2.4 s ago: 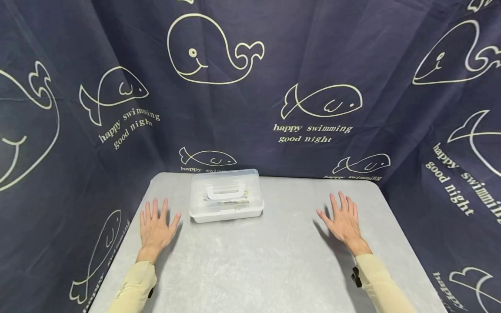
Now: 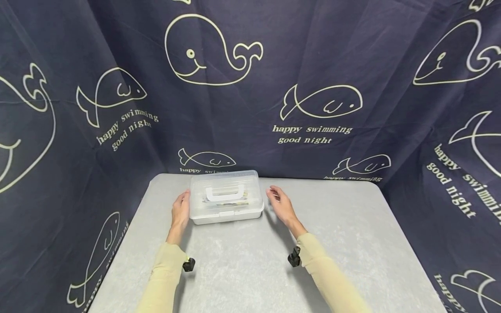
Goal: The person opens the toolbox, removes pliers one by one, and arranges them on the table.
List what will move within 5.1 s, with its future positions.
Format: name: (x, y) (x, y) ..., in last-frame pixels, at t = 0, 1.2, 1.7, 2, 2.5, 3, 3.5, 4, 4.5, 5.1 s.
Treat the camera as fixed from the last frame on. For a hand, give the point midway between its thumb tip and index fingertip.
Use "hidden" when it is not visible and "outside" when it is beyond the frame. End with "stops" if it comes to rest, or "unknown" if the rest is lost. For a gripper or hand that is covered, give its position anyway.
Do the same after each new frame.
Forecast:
white plastic toolbox with clear lid: (226, 198) (226, 200) (231, 202) (234, 204) (240, 208) (247, 212) (255, 217) (260, 224) (265, 229) (270, 235)
left hand: (190, 192) (193, 193) (196, 196) (199, 199) (205, 203) (212, 206) (220, 210) (225, 215) (229, 219) (233, 225)
right hand: (273, 189) (264, 191) (269, 195) (272, 198) (280, 203) (288, 208) (297, 215) (304, 222) (310, 228) (316, 234)

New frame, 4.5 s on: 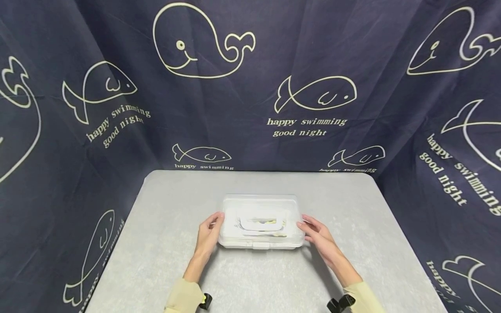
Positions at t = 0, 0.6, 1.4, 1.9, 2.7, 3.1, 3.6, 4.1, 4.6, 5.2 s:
white plastic toolbox with clear lid: (261, 223) (266, 229) (270, 231) stops
right hand: (306, 221) (312, 226) (321, 227) (323, 235) (315, 257) (294, 258) (280, 258) stops

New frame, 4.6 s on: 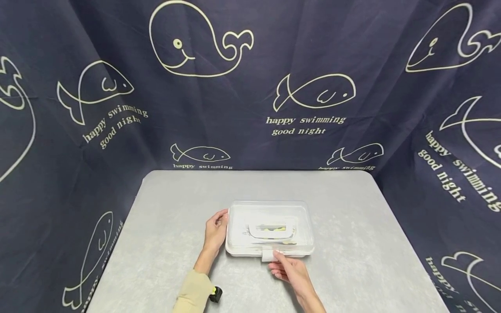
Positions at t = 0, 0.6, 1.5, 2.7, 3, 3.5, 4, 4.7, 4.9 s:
right hand: (277, 259) (279, 258) (281, 271) (306, 259) (312, 251) (314, 245) (316, 240) (319, 227) (320, 224)

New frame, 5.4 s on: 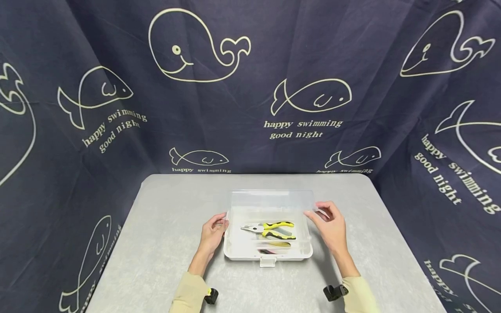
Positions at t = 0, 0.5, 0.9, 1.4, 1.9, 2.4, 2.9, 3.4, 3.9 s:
white plastic toolbox with clear lid: (269, 227) (269, 222) (268, 219) stops
right hand: (316, 210) (315, 194) (314, 184) (312, 176) (306, 177) (305, 180) (303, 188) (305, 185) (306, 174)

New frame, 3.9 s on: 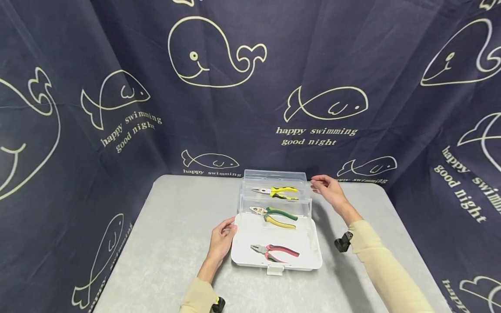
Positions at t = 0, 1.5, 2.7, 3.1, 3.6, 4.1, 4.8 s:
yellow and black needle-nose pliers: (276, 192) (275, 194) (284, 191) (292, 184) (305, 182) (319, 190) (344, 211)
right hand: (317, 181) (278, 193) (284, 192) (292, 183) (307, 178) (322, 186) (346, 206)

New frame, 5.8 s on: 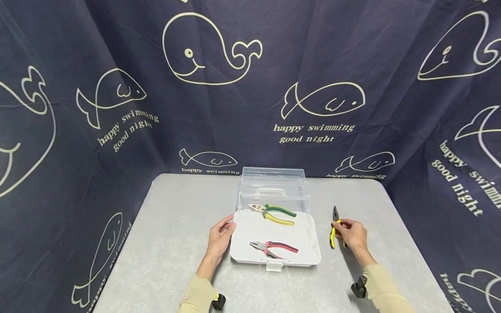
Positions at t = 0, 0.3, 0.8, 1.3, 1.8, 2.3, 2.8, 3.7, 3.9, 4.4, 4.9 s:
green and yellow pliers: (271, 211) (271, 211) (271, 211) (271, 211) (271, 211) (271, 211) (269, 212) (267, 213) (266, 214) (266, 213) (277, 202)
right hand: (342, 224) (345, 226) (346, 220) (336, 208) (317, 200) (292, 204) (278, 209) (269, 215) (266, 217) (267, 216) (277, 205)

